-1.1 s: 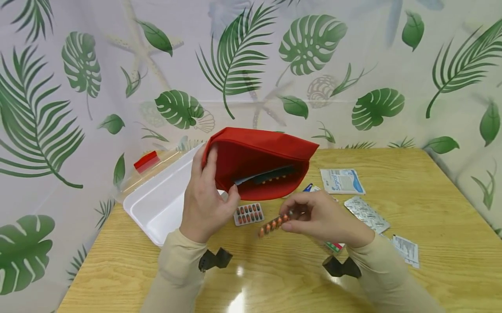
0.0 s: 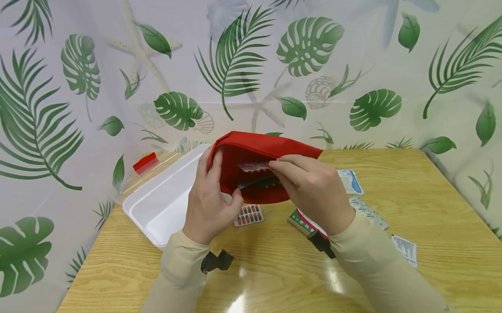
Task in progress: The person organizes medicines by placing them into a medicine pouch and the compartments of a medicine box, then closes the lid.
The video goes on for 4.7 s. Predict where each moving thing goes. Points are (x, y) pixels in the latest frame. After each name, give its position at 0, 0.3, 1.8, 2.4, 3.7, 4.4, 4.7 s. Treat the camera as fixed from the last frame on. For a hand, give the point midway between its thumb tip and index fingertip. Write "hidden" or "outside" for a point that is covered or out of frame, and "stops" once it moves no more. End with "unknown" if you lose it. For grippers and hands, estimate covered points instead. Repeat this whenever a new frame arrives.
red zippered pouch: (260, 163) (262, 163) (251, 161) (253, 161) (252, 161) (262, 167) (263, 167)
blister pack of orange capsules: (256, 166) (254, 178) hidden hidden hidden hidden hidden
blister pack of red and dark capsules: (249, 215) (249, 215) (246, 216) (254, 225) (273, 218) (272, 179) (276, 181)
left hand: (241, 166) (242, 167) (231, 163) (231, 163) (230, 163) (242, 168) (244, 169)
right hand: (277, 170) (273, 175) (258, 212) (266, 217) (281, 214) (291, 180) (295, 176)

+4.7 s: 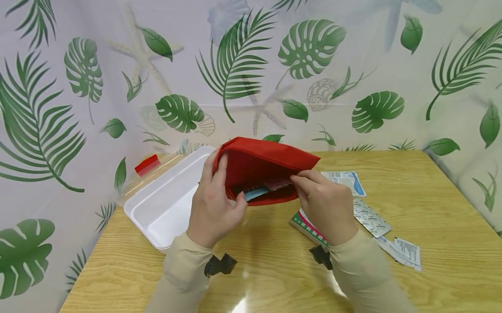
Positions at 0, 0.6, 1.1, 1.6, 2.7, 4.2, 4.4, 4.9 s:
red zippered pouch: (264, 170) (265, 176) (254, 167) (240, 159) (245, 162) (252, 165) (258, 166) (268, 174)
large white, pink and green medicine box: (310, 229) (310, 229) (310, 229) (322, 227) (285, 234) (305, 180) (291, 178) (271, 188)
left hand: (245, 171) (253, 176) (233, 169) (220, 160) (224, 162) (232, 167) (241, 170) (246, 176)
right hand: (296, 179) (290, 190) (308, 175) (322, 200) (294, 222) (330, 185) (319, 184) (299, 185)

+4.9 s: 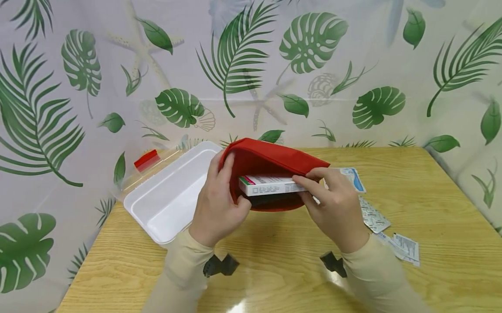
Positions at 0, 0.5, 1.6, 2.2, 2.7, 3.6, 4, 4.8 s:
red zippered pouch: (269, 170) (269, 170) (247, 161) (249, 162) (251, 162) (275, 177) (277, 179) (269, 173)
large white, pink and green medicine box: (272, 184) (269, 187) (261, 176) (264, 177) (264, 179) (284, 203) (282, 208) (279, 195)
small white and blue medicine box: hidden hidden (320, 197) (317, 199) (327, 178) (288, 185) (282, 189) (279, 179)
left hand: (247, 172) (249, 173) (227, 161) (228, 161) (229, 162) (259, 175) (263, 178) (250, 170)
right hand: (300, 181) (297, 182) (329, 187) (323, 203) (332, 181) (307, 184) (300, 187) (311, 184)

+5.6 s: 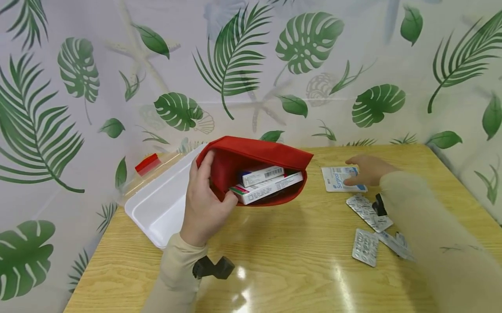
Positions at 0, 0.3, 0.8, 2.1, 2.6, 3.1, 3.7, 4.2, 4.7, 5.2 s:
red zippered pouch: (253, 170) (255, 170) (257, 171) (254, 172) (251, 170) (255, 173) (257, 174) (267, 184) (277, 187) (278, 189)
large white, pink and green medicine box: (268, 189) (269, 190) (270, 191) (268, 190) (263, 193) (264, 198) (271, 195) (280, 192) (278, 203) (271, 203)
small white and blue medicine box: (261, 177) (262, 177) (264, 178) (261, 178) hidden hidden hidden (276, 181) (283, 188) (281, 189)
flat white and blue surgical packet: (344, 179) (339, 179) (340, 177) (286, 146) (242, 170) (250, 178) (259, 185) (276, 174) (278, 176) (288, 187)
left hand: (232, 168) (234, 169) (236, 170) (235, 170) (236, 169) (241, 172) (240, 171) (253, 171) (254, 183) (261, 183)
right hand: (344, 171) (341, 176) (341, 174) (318, 147) (279, 171) (276, 180) (303, 162) (314, 160) (332, 158) (333, 159)

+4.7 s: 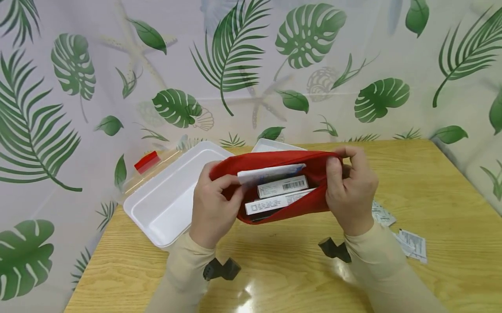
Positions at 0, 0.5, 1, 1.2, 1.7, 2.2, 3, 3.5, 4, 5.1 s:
large white, pink and green medicine box: (278, 202) (270, 202) (264, 200) (265, 206) (264, 199) (261, 206) (257, 202) (255, 208) (261, 201) (263, 205)
small white and blue medicine box: (282, 186) (280, 187) (276, 187) (274, 191) (266, 184) (262, 192) (266, 189) (260, 194) (267, 190) (264, 194)
flat white and blue surgical packet: (271, 173) (275, 177) (256, 180) (257, 180) (254, 175) (249, 172) (257, 175) (248, 182) (254, 185) (250, 180)
left hand: (252, 181) (259, 181) (245, 185) (245, 185) (230, 167) (233, 168) (242, 173) (238, 185) (257, 184) (239, 168)
right hand: (333, 155) (334, 156) (338, 155) (330, 159) (325, 162) (319, 167) (329, 161) (323, 165) (322, 167) (335, 159)

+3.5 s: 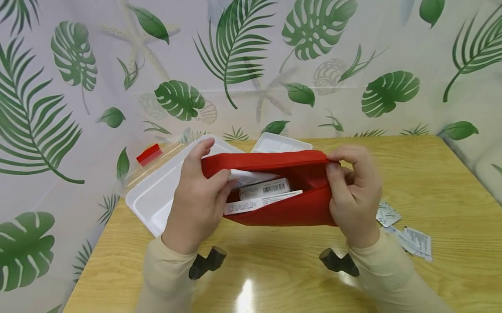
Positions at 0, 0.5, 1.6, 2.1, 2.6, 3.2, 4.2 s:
red zippered pouch: (275, 187) (279, 186) (280, 188) (281, 189) (276, 189) (284, 188) (273, 198)
large white, pink and green medicine box: (260, 203) (266, 196) (267, 201) (267, 205) (272, 212) (271, 211) (262, 217)
small white and blue medicine box: (264, 189) (271, 185) (269, 189) (269, 192) (272, 196) (276, 195) (263, 202)
flat white and blue surgical packet: (253, 177) (258, 179) (255, 175) (250, 176) (255, 177) (257, 181) (246, 189)
left hand: (242, 179) (261, 179) (243, 162) (250, 169) (247, 169) (235, 167) (230, 165)
right hand: (331, 160) (330, 162) (343, 153) (342, 154) (330, 158) (342, 157) (328, 174)

